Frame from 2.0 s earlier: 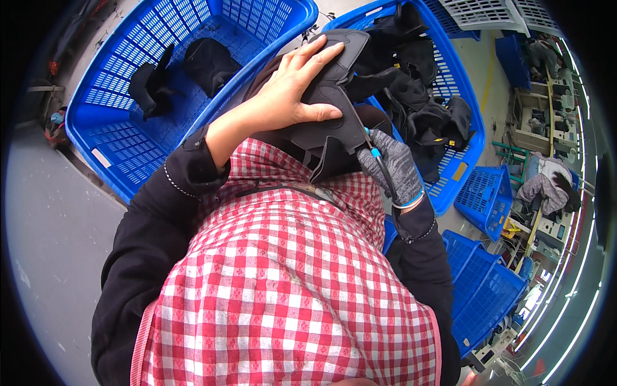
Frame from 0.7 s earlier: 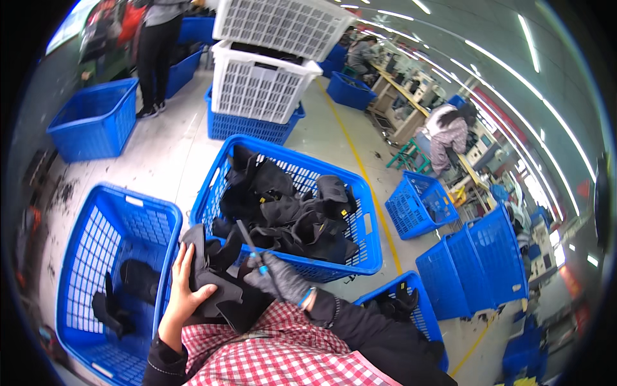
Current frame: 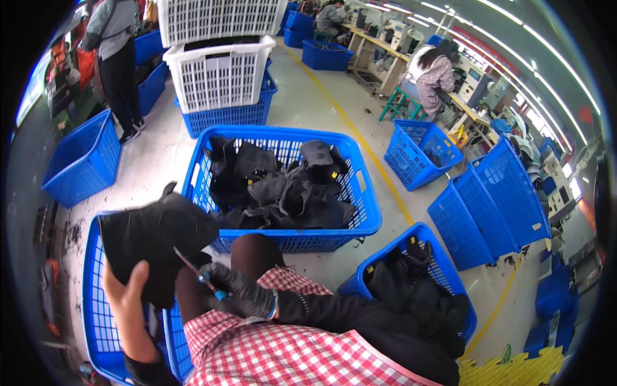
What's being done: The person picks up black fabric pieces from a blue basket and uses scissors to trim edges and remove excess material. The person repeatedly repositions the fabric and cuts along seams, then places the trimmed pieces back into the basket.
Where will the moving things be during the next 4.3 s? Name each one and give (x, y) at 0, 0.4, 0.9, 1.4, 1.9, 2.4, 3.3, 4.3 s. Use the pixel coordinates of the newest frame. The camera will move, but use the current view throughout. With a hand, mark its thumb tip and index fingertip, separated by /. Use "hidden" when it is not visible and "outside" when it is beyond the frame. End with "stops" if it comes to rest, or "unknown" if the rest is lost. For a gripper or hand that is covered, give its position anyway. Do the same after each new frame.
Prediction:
black fabric shoe upper: (154, 239) (177, 269) (168, 281) (169, 282) stops
blue-handled scissors: (204, 277) (230, 299) (218, 306) (213, 306) stops
left hand: (143, 266)/(130, 242) (165, 265)/(156, 251) (159, 278)/(148, 260) (159, 279)/(150, 262) (157, 281)/(149, 263) (157, 282)/(148, 263) (156, 283)/(148, 263) (165, 306)/(166, 288)
right hand: (210, 300)/(202, 276) (232, 295)/(228, 303) (220, 313)/(217, 311) (213, 318)/(212, 311) (209, 321)/(212, 317) (206, 320)/(212, 320) (208, 321)/(210, 316) (210, 320)/(211, 314)

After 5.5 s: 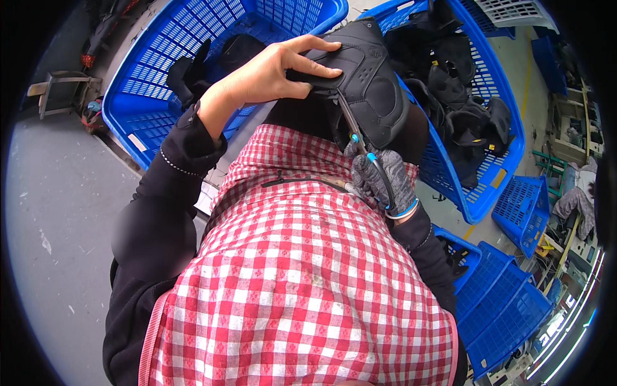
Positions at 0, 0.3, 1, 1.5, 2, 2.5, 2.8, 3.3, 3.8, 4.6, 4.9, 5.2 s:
black fabric shoe upper: (349, 77) (346, 81) (364, 73) (361, 79) (340, 119) (372, 133) (368, 130) (381, 122) (375, 86) (369, 98) (279, 94) (215, 101)
blue-handled scissors: (362, 143) (359, 140) (422, 167) (448, 121) (466, 114) (492, 94) (483, 88) (507, 88) (529, 106) (501, 189) (503, 182) (485, 181)
left hand: (300, 84)/(337, 75) (299, 80)/(332, 75) (335, 83)/(357, 64) (352, 63)/(364, 50) (383, 79)/(379, 70) (411, 99)/(418, 81) (400, 94)/(413, 85) (424, 90)/(440, 77) (428, 83)/(435, 81) (406, 44)/(424, 47) (366, 84)/(374, 77) (276, 41)/(266, 18)
right hand: (354, 156)/(346, 154) (347, 156)/(349, 141) (422, 167)/(403, 154) (434, 126)/(432, 113) (431, 124)/(449, 103) (461, 98)/(474, 81) (452, 98)/(465, 81) (476, 99)/(488, 77) (503, 116)/(506, 91) (483, 189)/(493, 173) (483, 188)/(498, 168) (464, 194)/(481, 170)

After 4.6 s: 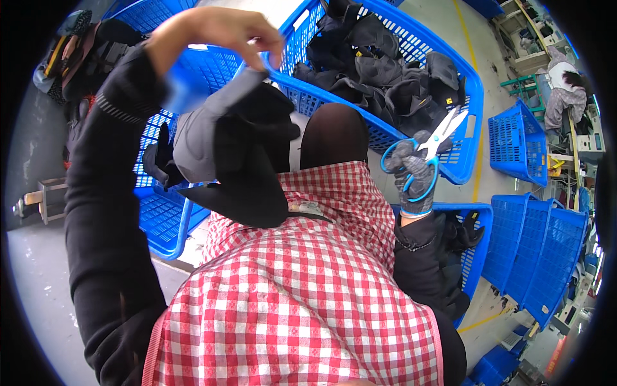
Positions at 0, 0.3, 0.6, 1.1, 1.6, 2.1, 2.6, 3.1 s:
black fabric shoe upper: (236, 145) (186, 171) (155, 190) (152, 270) (176, 299) (176, 299) (150, 269) (119, 260)
blue-handled scissors: (430, 147) (418, 141) (399, 151) (386, 160) (350, 173) (295, 164) (295, 158) (299, 131)
left hand: (254, 78)/(279, 65) (247, 128)/(254, 116) (183, 123)/(165, 111) (193, 223)/(179, 205) (141, 267)/(138, 259) (172, 266)/(169, 265) (164, 253)/(161, 248) (134, 268)/(131, 267)
right hand: (406, 159)/(415, 136) (396, 160)/(407, 130) (381, 175)/(391, 142) (366, 177)/(374, 143) (327, 184)/(327, 155) (285, 174)/(283, 148) (285, 172)/(286, 144) (292, 152)/(292, 124)

